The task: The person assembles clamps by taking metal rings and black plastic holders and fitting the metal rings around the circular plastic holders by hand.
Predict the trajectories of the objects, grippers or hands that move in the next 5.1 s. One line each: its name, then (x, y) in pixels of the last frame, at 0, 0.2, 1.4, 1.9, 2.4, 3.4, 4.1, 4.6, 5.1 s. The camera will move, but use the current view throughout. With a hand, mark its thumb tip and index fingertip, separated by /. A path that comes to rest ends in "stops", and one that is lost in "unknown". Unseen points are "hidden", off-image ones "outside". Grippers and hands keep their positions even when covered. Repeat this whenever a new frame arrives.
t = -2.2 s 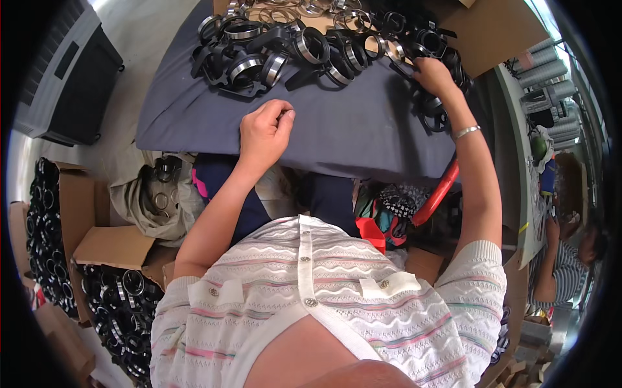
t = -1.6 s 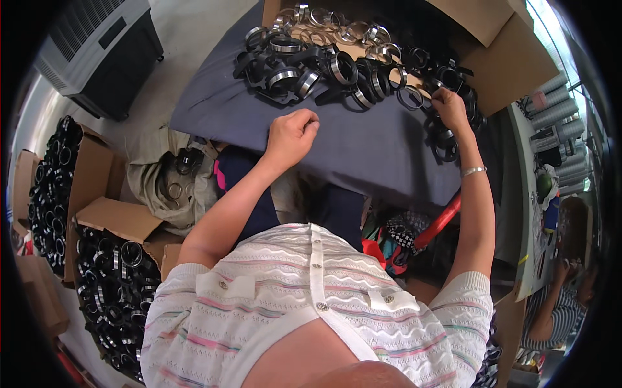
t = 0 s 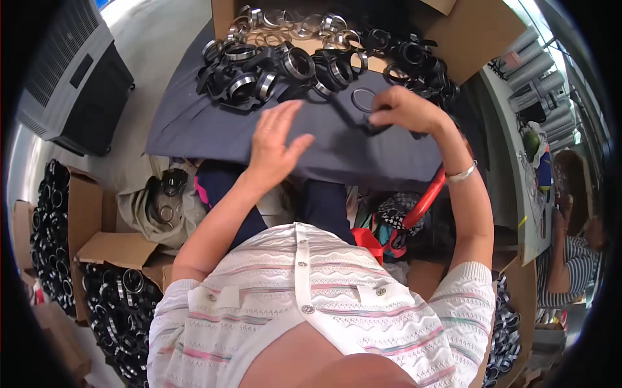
black plastic holder with handle: (374, 118) (337, 157) (279, 159) (292, 157) (292, 158) (291, 158) (339, 64) (333, 69) (333, 69)
silver metal ring: (364, 100) (364, 100) (356, 128) (359, 124) (315, 137) (284, 156) (339, 61) (333, 66) (333, 66)
black plastic holder with handle: hidden hidden hidden hidden hidden hidden hidden (386, 73) (311, 94)
left hand: (297, 139)/(291, 115) (321, 174)/(310, 153) (259, 173)/(261, 182) (270, 173)/(272, 181) (271, 174)/(273, 182) (276, 173)/(277, 183) (275, 124)/(271, 125) (270, 126)/(267, 128) (297, 134)/(291, 117)
right hand: (374, 119)/(378, 116) (343, 136)/(341, 131) (346, 145)/(350, 115) (361, 141)/(356, 102) (334, 142)/(319, 116) (309, 172)/(280, 144) (337, 64)/(346, 52) (384, 82)/(384, 80) (343, 91)/(329, 94)

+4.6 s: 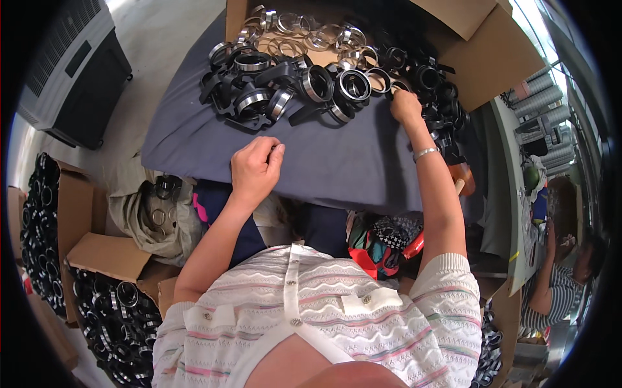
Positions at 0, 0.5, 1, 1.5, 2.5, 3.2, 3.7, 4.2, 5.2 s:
black plastic holder with handle: (399, 90) (337, 118) (303, 141) (305, 141) (298, 137) (311, 144) (290, 140) (282, 142) (288, 161)
silver metal ring: hidden hidden hidden hidden (375, 67) (341, 161) (316, 163) (325, 167) (283, 164)
stacked silver metal rings: hidden hidden hidden hidden (381, 69) (354, 166) (378, 132) (379, 147) (379, 147)
left hand: (281, 146)/(277, 147) (314, 165)/(306, 142) (298, 165)/(276, 172) (299, 167)/(279, 173) (294, 161)/(275, 169) (332, 168)/(327, 167) (296, 153)/(286, 177) (285, 157)/(293, 182) (268, 193)/(270, 204)
right hand: (397, 100)/(397, 97) (371, 127)/(354, 128) (291, 45)/(299, 35) (287, 58)/(298, 42) (387, 73)/(380, 63) (343, 163)/(335, 146) (386, 128)/(385, 128) (337, 169)/(332, 168) (298, 179)/(270, 149)

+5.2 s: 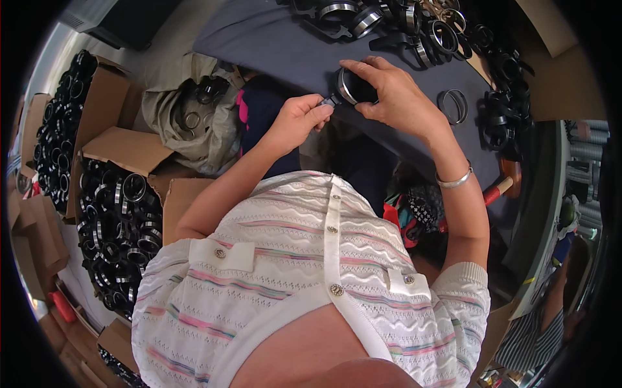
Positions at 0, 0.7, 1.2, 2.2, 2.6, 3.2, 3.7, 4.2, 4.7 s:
black plastic holder with handle: (356, 86) (350, 87) (409, 31) (412, 21) stops
silver metal ring: (352, 85) (348, 86) (401, 29) (410, 19) stops
silver metal ring: hidden hidden hidden hidden outside (417, 92) (417, 92) (417, 92) (413, 82)
black plastic holder with handle: hidden hidden hidden hidden hidden hidden (523, 104) (402, 143) (354, 108)
left hand: (328, 108)/(325, 120) (328, 112)/(326, 124) (304, 57)/(324, 58) (358, 72)/(353, 71) (359, 70)/(354, 70) (349, 64)/(348, 61) (350, 64)/(349, 61) (383, 110)/(393, 94) (328, 119)/(319, 107)
right hand: (366, 103)/(347, 62) (358, 106)/(336, 66) (405, 49)/(410, 3) outside outside (468, 98)/(476, 89) (523, 98)/(528, 100) (418, 176)/(427, 157) (411, 93)/(417, 94)

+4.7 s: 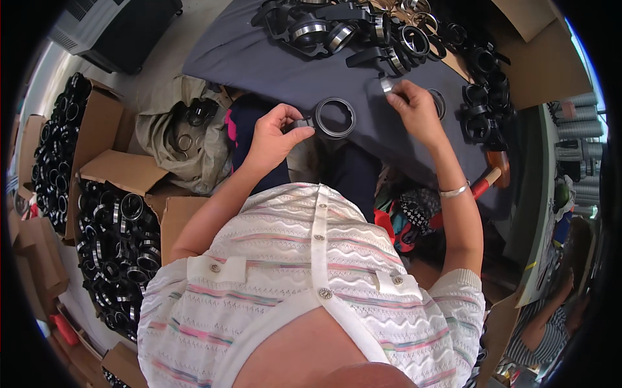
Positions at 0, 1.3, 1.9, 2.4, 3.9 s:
silver metal ring: (387, 86) (330, 103) (329, 104) (326, 95) (336, 103)
black plastic holder with handle: (333, 117) (330, 103) (329, 103) (328, 95) (334, 106)
left hand: (310, 131)/(301, 120) (311, 122)/(310, 132) (313, 127)/(313, 133) (313, 125)/(311, 133) (333, 126)/(324, 132)
right hand: (386, 97)/(392, 97) (345, 120)/(321, 84) (343, 123)/(322, 86) (338, 117)/(320, 74) (353, 122)/(329, 80)

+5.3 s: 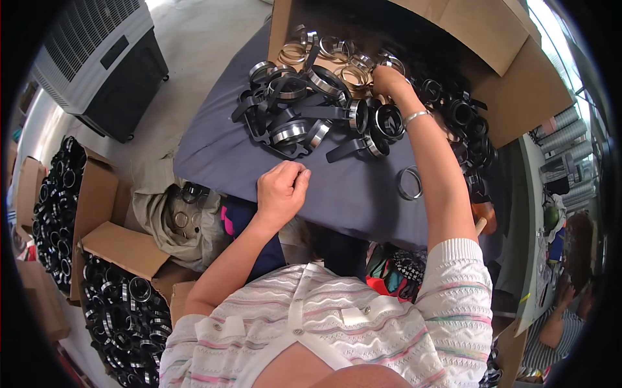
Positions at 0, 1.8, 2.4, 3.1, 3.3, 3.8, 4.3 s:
silver metal ring: hidden (406, 182) (405, 183) (405, 183) (405, 182) (404, 179) (377, 183)
black plastic holder with handle: hidden hidden hidden (439, 117) (402, 150) (313, 191) (303, 191)
left hand: (307, 173)/(302, 174) (399, 186)/(406, 164) (393, 184)/(394, 175) (400, 182)/(398, 176) (400, 170)/(404, 179) (311, 211)/(311, 223) (288, 211)/(289, 219)
right hand: (374, 90)/(376, 83) (436, 148)/(435, 148) (400, 103)/(394, 93) (456, 133)/(452, 132) (416, 188)/(414, 180) (400, 190)/(407, 181) (392, 177)/(390, 172)

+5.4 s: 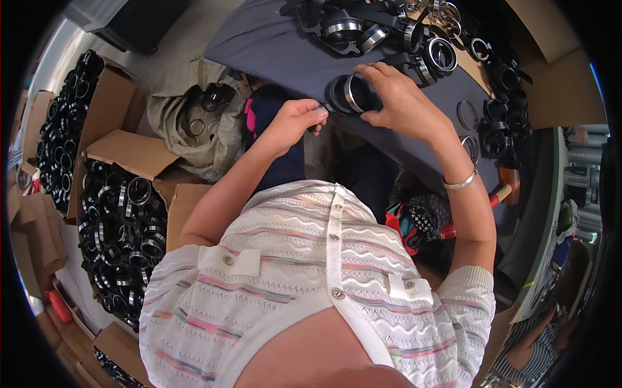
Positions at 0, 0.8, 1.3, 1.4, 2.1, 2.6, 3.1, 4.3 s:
silver metal ring: (358, 94) (343, 95) (340, 94) (341, 87) (338, 89) (415, 34) stops
black plastic holder with handle: (342, 95) (344, 96) (342, 94) (343, 88) (336, 94) (421, 40) (415, 36) (415, 36)
silver metal ring: hidden hidden hidden hidden hidden hidden (452, 27) (453, 110)
left hand: (325, 111)/(324, 122) (327, 114)/(324, 126) (327, 116)/(325, 127) (328, 117)/(325, 127) (323, 114)/(322, 123) (375, 75)/(373, 73) (373, 83)/(370, 82) (372, 77)/(371, 74)
right hand: (373, 111)/(363, 68) (361, 116)/(336, 77) (344, 111)/(332, 76) (336, 104)/(329, 71) (331, 103)/(328, 72) (421, 55)/(429, 27) (450, 33)/(456, 34) (524, 127)/(525, 120)

